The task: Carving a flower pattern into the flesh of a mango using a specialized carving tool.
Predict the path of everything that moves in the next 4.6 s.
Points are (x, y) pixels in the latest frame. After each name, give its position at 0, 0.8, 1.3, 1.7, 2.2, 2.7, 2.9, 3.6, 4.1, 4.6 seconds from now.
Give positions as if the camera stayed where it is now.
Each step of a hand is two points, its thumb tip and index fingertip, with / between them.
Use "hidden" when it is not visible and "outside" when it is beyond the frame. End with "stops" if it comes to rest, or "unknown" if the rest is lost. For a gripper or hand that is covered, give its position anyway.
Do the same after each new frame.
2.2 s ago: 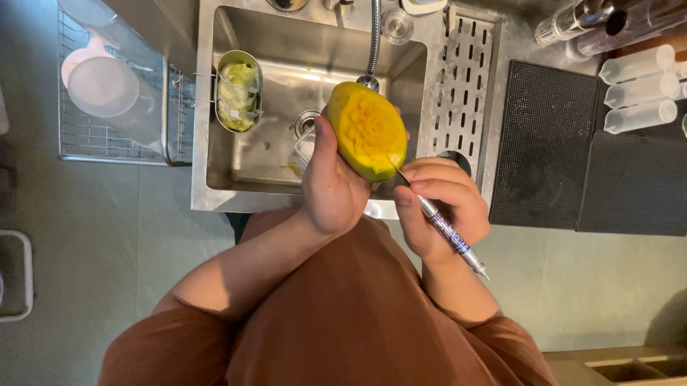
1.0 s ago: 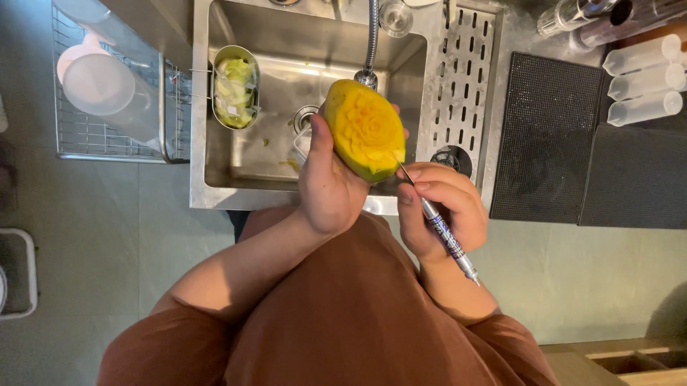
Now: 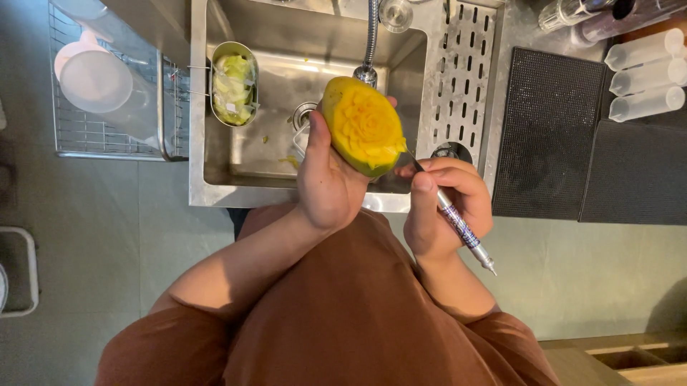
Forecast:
carved yellow-green mango: (363, 127) (357, 119) (363, 123) (364, 127) (364, 127) (348, 112) (356, 117) (357, 119) (380, 116) (341, 97)
silver iridescent carving knife: (452, 216) (449, 222) (435, 222) (431, 220) (433, 220) (467, 207) (435, 197) (480, 180) (454, 239) (466, 198)
left hand: (308, 114)/(367, 92) (307, 110)/(359, 88) (312, 111)/(371, 92) (312, 114)/(369, 95) (311, 114)/(369, 95) (303, 108)/(335, 74) (311, 113)/(343, 80) (317, 109)/(355, 86) (350, 113)/(379, 89) (313, 105)/(348, 63)
right hand: (420, 178)/(436, 175) (410, 186)/(429, 186) (391, 191)/(414, 189) (385, 188)/(408, 186) (389, 188)/(408, 185) (442, 198)/(440, 189) (415, 196)/(412, 191) (470, 153)/(465, 153) (438, 242)/(430, 231) (457, 169)/(452, 165)

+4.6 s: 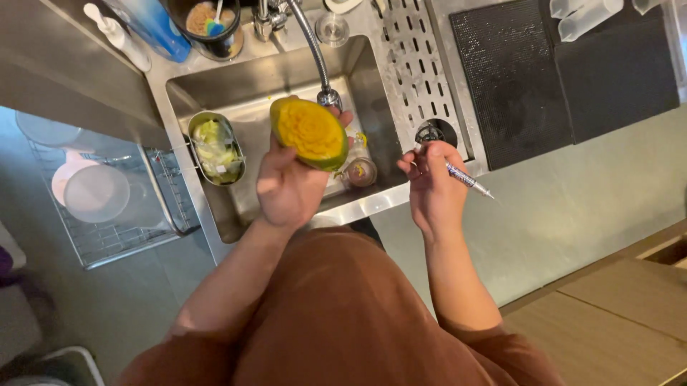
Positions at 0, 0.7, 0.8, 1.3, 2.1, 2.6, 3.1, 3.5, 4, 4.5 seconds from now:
carved yellow-green mango: (309, 133) (334, 129) (332, 129) (326, 140) (327, 142) (330, 141) (346, 148) (346, 145) (325, 144) (316, 148)
silver iridescent carving knife: (453, 172) (436, 189) (436, 179) (456, 179) (456, 172) (452, 174) (466, 222) (486, 209) (422, 161) (443, 168)
left hand: (289, 150)/(304, 102) (326, 147)/(311, 91) (320, 142)/(323, 104) (294, 140)/(327, 108) (292, 135)/(333, 116) (295, 136)/(333, 116) (319, 149)/(343, 118) (318, 151)/(340, 113) (300, 144)/(325, 121) (291, 147)/(314, 127)
right hand: (435, 149)/(429, 148) (446, 187)/(429, 190) (438, 172)/(423, 170) (438, 162)/(430, 154) (435, 157)/(439, 152) (430, 158)/(434, 155) (414, 203)/(430, 199) (447, 197)/(449, 176) (412, 149)/(397, 162) (413, 162)/(407, 160)

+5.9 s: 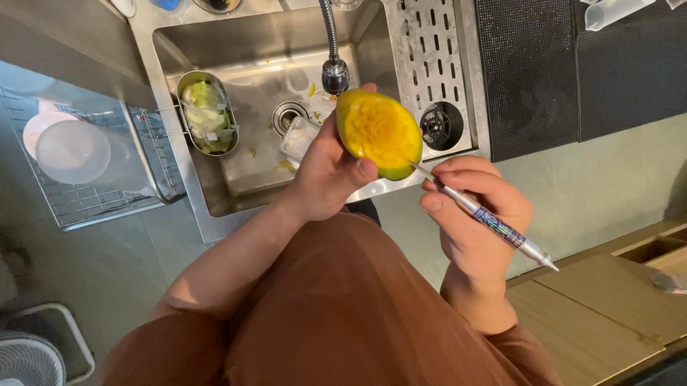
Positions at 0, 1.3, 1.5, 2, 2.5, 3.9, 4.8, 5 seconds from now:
carved yellow-green mango: (379, 133) (365, 149) (362, 148) (365, 150) (371, 147) (361, 143) stops
silver iridescent carving knife: (485, 217) (471, 242) (470, 250) (451, 256) (463, 250) (439, 253) (443, 248) (447, 251)
left hand: (370, 166)/(369, 90) (364, 190)/(351, 104) (364, 193)/(343, 103) (373, 194)/(344, 105) (370, 184)/(345, 102) (350, 182)/(343, 92) (358, 185)/(341, 89) (358, 189)/(336, 94)
right hand: (429, 199)/(450, 185) (413, 199)/(434, 202) (414, 206)/(435, 208) (398, 204)/(424, 202) (406, 200)/(427, 196) (391, 200)/(413, 200) (391, 191)/(412, 190) (393, 194)/(414, 193)

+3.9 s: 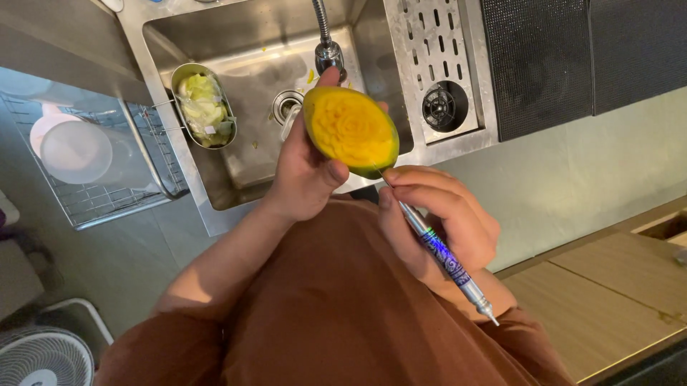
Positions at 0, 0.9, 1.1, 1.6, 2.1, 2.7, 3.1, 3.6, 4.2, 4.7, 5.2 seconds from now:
carved yellow-green mango: (351, 131) (353, 128) (354, 130) (356, 135) (349, 145) (351, 147) (360, 144) (358, 147) (357, 148) (359, 156) (365, 156)
silver iridescent carving knife: (435, 242) (438, 237) (442, 240) (443, 249) (434, 262) (429, 270) (454, 257) (449, 266) (443, 267) (442, 279) (450, 282)
left hand: (340, 173)/(332, 79) (348, 175)/(329, 76) (349, 179)/(325, 81) (351, 185)/(326, 81) (352, 200)/(328, 92) (350, 203)/(328, 90) (357, 196)/(329, 92) (355, 201)/(328, 92) (352, 204)/(327, 89) (349, 211)/(327, 92) (343, 209)/(339, 104)
right hand: (384, 189)/(406, 188) (383, 180)/(403, 179) (385, 183)/(405, 181) (385, 187)/(408, 186) (383, 200)/(402, 201) (382, 203)/(401, 203) (391, 198)/(411, 197) (389, 199)/(409, 201) (387, 203)/(405, 199) (393, 214)/(402, 216) (401, 226)/(405, 220)

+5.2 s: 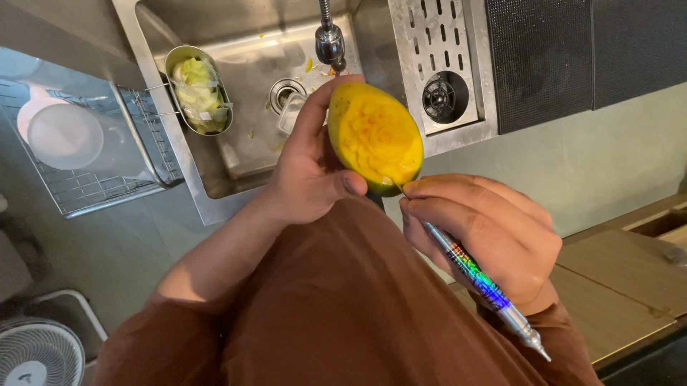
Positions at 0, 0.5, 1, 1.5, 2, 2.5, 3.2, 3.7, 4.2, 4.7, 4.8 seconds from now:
left hand: (353, 191)/(348, 84) (351, 189)/(357, 83) (349, 191)/(361, 84) (348, 188)/(360, 84) (351, 193)/(351, 80) (357, 195)/(346, 81) (363, 200)/(340, 90) (365, 200)/(336, 94) (356, 197)/(347, 77) (356, 196)/(352, 73) (356, 196)/(351, 80)

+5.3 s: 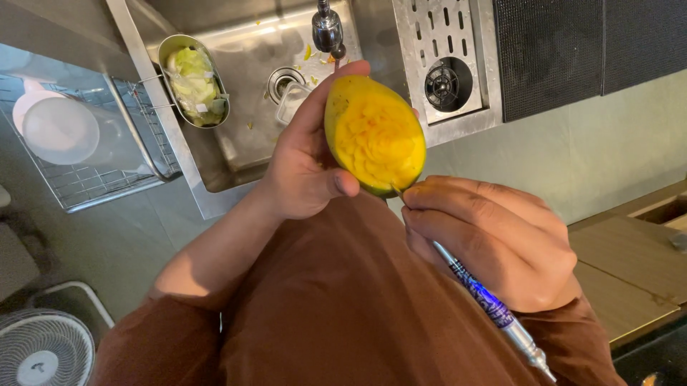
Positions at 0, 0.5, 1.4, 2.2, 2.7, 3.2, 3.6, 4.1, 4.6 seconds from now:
silver iridescent carving knife: (474, 286) (476, 286) (486, 278) (488, 288) (492, 292) (490, 290) (491, 292) (498, 296) (509, 292)
left hand: (347, 192)/(355, 74) (342, 192)/(361, 75) (357, 203)/(340, 78) (356, 203)/(350, 70) (347, 207)/(360, 76) (344, 202)/(363, 75) (343, 202)/(363, 74) (349, 209)/(354, 68) (358, 212)/(350, 75)
right hand: (404, 220)/(418, 207) (402, 224)/(414, 209) (413, 209)/(430, 203) (418, 216)/(435, 208) (416, 248)/(430, 219) (411, 239)/(424, 215) (410, 235)/(420, 216) (418, 217)/(436, 221) (422, 214)/(447, 214)

